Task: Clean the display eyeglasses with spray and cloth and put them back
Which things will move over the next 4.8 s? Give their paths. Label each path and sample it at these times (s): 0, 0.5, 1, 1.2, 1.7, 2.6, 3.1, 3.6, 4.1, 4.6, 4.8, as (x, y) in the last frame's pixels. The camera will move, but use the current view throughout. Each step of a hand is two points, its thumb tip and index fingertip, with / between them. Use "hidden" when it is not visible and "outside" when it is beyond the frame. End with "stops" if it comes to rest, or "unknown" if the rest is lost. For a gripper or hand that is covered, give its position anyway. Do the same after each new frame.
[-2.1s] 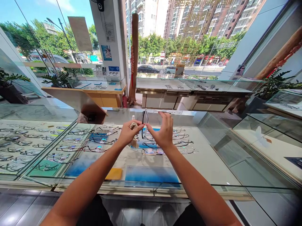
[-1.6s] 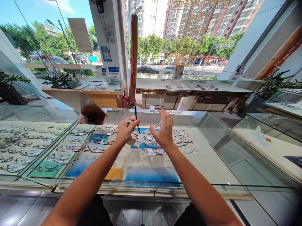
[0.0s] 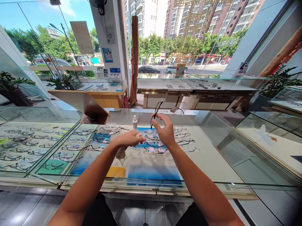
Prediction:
black-framed eyeglasses: (156, 114) (156, 115) (155, 115) (154, 115) (152, 117) (139, 129) (146, 123) (148, 121) (151, 117) stops
beige cleaning cloth: (122, 153) (129, 155) stops
small white spray bottle: (135, 122) (135, 122) (135, 122) (135, 122) (130, 118) (126, 127) (133, 130) (133, 128) (131, 120) (134, 122) (134, 122)
left hand: (149, 141)/(140, 144) (144, 147)/(135, 148) (134, 119)/(132, 114) (139, 122)/(133, 113) (135, 118)/(135, 115) (134, 116)/(131, 129) (144, 125)/(136, 134) (140, 121)/(136, 132) (134, 121)/(133, 118) (135, 125)/(135, 122) (135, 125)/(135, 122)
right hand: (153, 120)/(152, 116) (152, 120)/(152, 116) (152, 120)/(151, 116) (151, 120)/(150, 117) (150, 121)/(147, 119) (141, 133)/(136, 133) (147, 125)/(142, 124) (149, 123)/(144, 122) (152, 119)/(148, 118) stops

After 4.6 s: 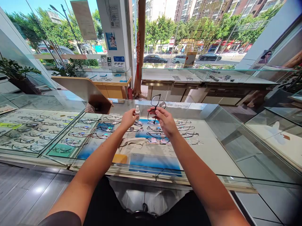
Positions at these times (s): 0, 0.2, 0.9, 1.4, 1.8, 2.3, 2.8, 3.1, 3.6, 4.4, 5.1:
black-framed eyeglasses: (154, 109) (154, 109) (160, 107) (159, 108) (159, 108) (155, 109) (152, 110) (153, 110) (152, 112) stops
beige cleaning cloth: (132, 143) (132, 143) (132, 143) (127, 143) (138, 132) (146, 125) (145, 129) (145, 131) (145, 129) (142, 130) (141, 130)
left hand: (138, 116)/(138, 113) (138, 116)/(138, 113) (142, 120)/(134, 121) (139, 145)/(138, 138) (144, 124)/(141, 124) (146, 112)/(151, 115) (152, 119)/(154, 120) (154, 122)/(155, 116) (151, 116)/(151, 116) (150, 117)/(153, 121) (151, 115)/(154, 120)
right hand: (155, 110)/(150, 108) (155, 110)/(150, 109) (164, 106)/(158, 107) (162, 108)/(156, 110) (162, 108)/(156, 110) (156, 110)/(151, 111) (153, 113)/(148, 112) (154, 112)/(149, 112) (152, 114)/(149, 121) (154, 112)/(147, 113) (154, 114)/(147, 114)

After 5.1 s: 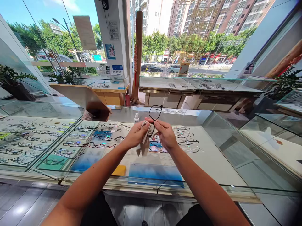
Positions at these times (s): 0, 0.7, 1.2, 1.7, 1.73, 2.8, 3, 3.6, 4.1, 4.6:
black-framed eyeglasses: (153, 121) (153, 120) (147, 127) (145, 125) (146, 125) (147, 126) (147, 127) (148, 124) (151, 126) (153, 125)
beige cleaning cloth: (144, 139) (142, 138) (139, 133) (139, 131) (140, 131) (141, 127) (140, 129) (127, 119) hidden hidden
left hand: (151, 123)/(154, 127) (150, 121)/(153, 124) (138, 112)/(145, 117) (146, 120)/(144, 118) (146, 121)/(144, 119) (146, 123)/(146, 118) (149, 126)/(145, 122) (134, 112)/(134, 113) (147, 126)/(146, 110) (150, 128)/(147, 113)
right hand: (154, 122)/(146, 122) (152, 121)/(146, 120) (149, 125)/(143, 129) (148, 126)/(143, 131) (148, 126)/(143, 131) (149, 126)/(144, 133) (148, 128)/(143, 134) (151, 124)/(145, 130) (153, 124)/(150, 133) (156, 123)/(153, 131)

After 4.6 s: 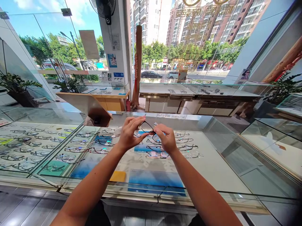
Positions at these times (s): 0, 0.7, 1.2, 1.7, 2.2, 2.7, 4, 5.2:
black-framed eyeglasses: (152, 131) (146, 122) (146, 122) (146, 116) (149, 91) (153, 92) stops
beige cleaning cloth: hidden hidden hidden (125, 121) (116, 96) (124, 99) (123, 98) (126, 98)
left hand: (150, 133)/(146, 119) (143, 125)/(131, 114) (144, 125)/(132, 114) (143, 119)/(130, 107) (146, 98)/(123, 80) (148, 99)/(130, 85) (147, 99)/(130, 84) (145, 97)/(134, 84)
right hand: (155, 128)/(152, 136) (163, 121)/(159, 116) (164, 121)/(156, 119) (165, 115)/(155, 118) (183, 82)/(176, 95) (183, 85)/(177, 96) (178, 86)/(172, 96) (179, 85)/(176, 93)

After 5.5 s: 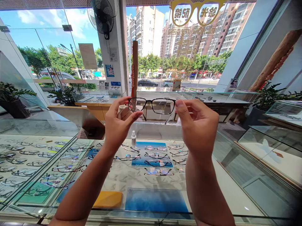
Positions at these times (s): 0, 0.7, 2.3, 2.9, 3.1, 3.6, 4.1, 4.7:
black-framed eyeglasses: (150, 105) (148, 105) (146, 104) (144, 105) (144, 105) (152, 115) (154, 120) (141, 107)
beige cleaning cloth: (123, 114) (122, 115) (115, 115) (115, 115) (120, 118) (124, 119) (128, 123) (128, 130)
left hand: (143, 111)/(132, 99) (141, 112)/(125, 95) (140, 114)/(122, 93) (136, 113)/(121, 95) (134, 110)/(122, 95) (144, 120)/(134, 95) (149, 127)/(140, 96) (148, 114)/(146, 117)
right hand: (176, 101)/(173, 106) (175, 101)/(170, 98) (173, 101)/(166, 101) (172, 103)/(164, 105) (173, 103)/(165, 106) (165, 111)/(161, 108) (155, 118)/(155, 121) (148, 113)/(146, 113)

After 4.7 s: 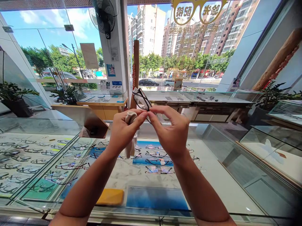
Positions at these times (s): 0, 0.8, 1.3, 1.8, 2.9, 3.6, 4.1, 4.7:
black-framed eyeglasses: (144, 105) (128, 150) (136, 160) (137, 170) (133, 171) stops
beige cleaning cloth: (130, 129) (122, 132) hidden hidden hidden (134, 138) (135, 141) (135, 138)
thin dark-framed eyeglasses: hidden hidden hidden hidden (123, 153) (143, 134) (146, 136) (145, 129)
left hand: (149, 113)/(147, 116) (133, 138)/(130, 139) (128, 158)/(126, 159) (128, 165)/(126, 165) (130, 150)/(128, 149) (144, 135)/(141, 139) (146, 137)/(144, 138) (144, 135)/(144, 136)
right hand: (150, 112)/(147, 112) (165, 122)/(160, 119) (161, 130)/(158, 131) (156, 133)/(167, 140) (161, 125)/(170, 136) (143, 141)/(146, 141) (144, 140)/(149, 142) (161, 130)/(161, 131)

